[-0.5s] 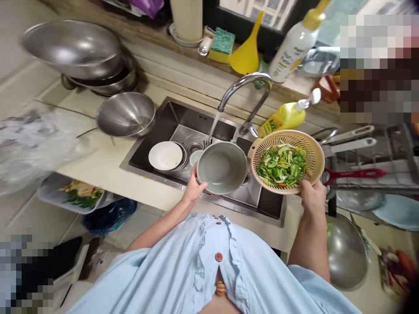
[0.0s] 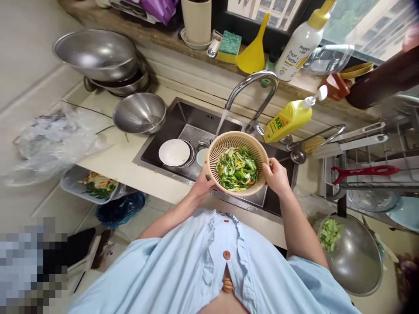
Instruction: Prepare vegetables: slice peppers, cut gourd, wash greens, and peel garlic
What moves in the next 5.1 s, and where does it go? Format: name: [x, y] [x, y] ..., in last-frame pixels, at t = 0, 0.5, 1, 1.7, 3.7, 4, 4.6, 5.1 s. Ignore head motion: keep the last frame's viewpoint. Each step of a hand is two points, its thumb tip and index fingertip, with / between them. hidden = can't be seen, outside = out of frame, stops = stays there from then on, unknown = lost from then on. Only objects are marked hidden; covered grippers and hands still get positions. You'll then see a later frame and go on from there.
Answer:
beige plastic colander with greens: [236, 164] [204, 161] [198, 155] [181, 171] [257, 236] [284, 255] outside outside
steel bowl with sliced gourd: [350, 254] [350, 254] [350, 254] hidden hidden outside outside outside
right hand: [264, 164]/[264, 165] [259, 125]/[258, 129] [260, 127]/[259, 135] [202, 171]/[201, 165] unknown

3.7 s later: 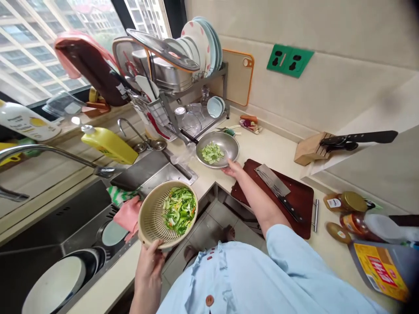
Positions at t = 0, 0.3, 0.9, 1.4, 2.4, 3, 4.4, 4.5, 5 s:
beige plastic colander with greens: [168, 214] [189, 196] [255, 139] [257, 140] hidden hidden hidden hidden hidden
steel bowl with sliced gourd: hidden [236, 139] [289, 122] [282, 129] [281, 135] stops
garlic clove: hidden hidden hidden hidden hidden hidden [252, 125] [251, 122] [262, 173]
left hand: [165, 237]/[156, 234] [186, 215]/[177, 210] [252, 144]/[247, 139] [255, 137]/[249, 138] [265, 137]/[257, 138] [250, 127]/[254, 127] [253, 127]/[253, 126] [253, 122]/[251, 121] [268, 164]/[262, 164]

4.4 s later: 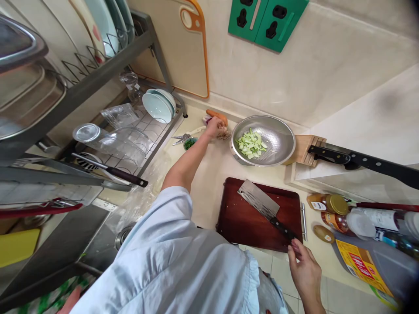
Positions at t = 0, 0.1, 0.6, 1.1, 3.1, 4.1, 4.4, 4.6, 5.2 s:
garlic clove: [221, 125] [219, 122] [249, 207] [250, 221] [248, 218] stops
garlic clove: hidden hidden [253, 208] [257, 227] [254, 216] stops
small pale garlic piece: hidden hidden hidden hidden hidden hidden [206, 117] [231, 162] [228, 148]
left hand: [223, 130]/[223, 128] [222, 125]/[219, 124] [261, 219]/[250, 211] [269, 252]/[256, 238] [222, 126]/[224, 128] [226, 124]/[228, 124] [215, 114]/[217, 115] [234, 162]/[232, 161] [229, 151]/[230, 148]
right hand: [289, 245]/[292, 238] [290, 243]/[294, 235] [258, 216]/[256, 207] [262, 235]/[256, 234] [256, 219]/[253, 211] [263, 221]/[259, 216] [262, 220]/[258, 216] [262, 219]/[257, 215] [269, 224]/[265, 220]

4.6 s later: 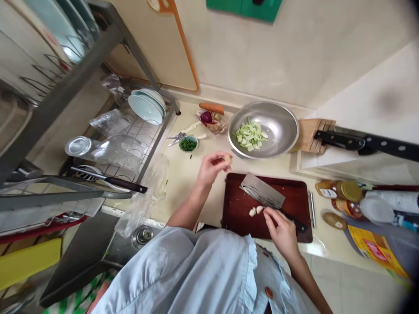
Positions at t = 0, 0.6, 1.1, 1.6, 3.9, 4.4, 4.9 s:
small pale garlic piece: [228, 159] [224, 143] [220, 124] [217, 109] hidden hidden hidden
left hand: [230, 159]/[229, 157] [226, 147]/[227, 144] [218, 115]/[217, 114] [218, 109]/[216, 107] outside outside outside
right hand: [266, 214]/[261, 211] [274, 219]/[269, 215] [280, 222]/[276, 217] [278, 220]/[275, 216] outside outside outside

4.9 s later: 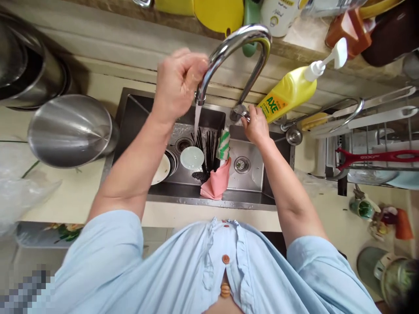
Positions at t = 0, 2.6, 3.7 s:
curved chrome faucet spout: [239, 37] [307, 62] [307, 62]
pink rubber gloves: [216, 181] [350, 249] [336, 231]
green and white striped cloth: [224, 146] [354, 220] [330, 213]
left hand: [190, 66]/[192, 76] [245, 197]/[241, 192] [212, 200]/[216, 197]
right hand: [242, 117]/[246, 107] [365, 240]/[371, 230] unknown

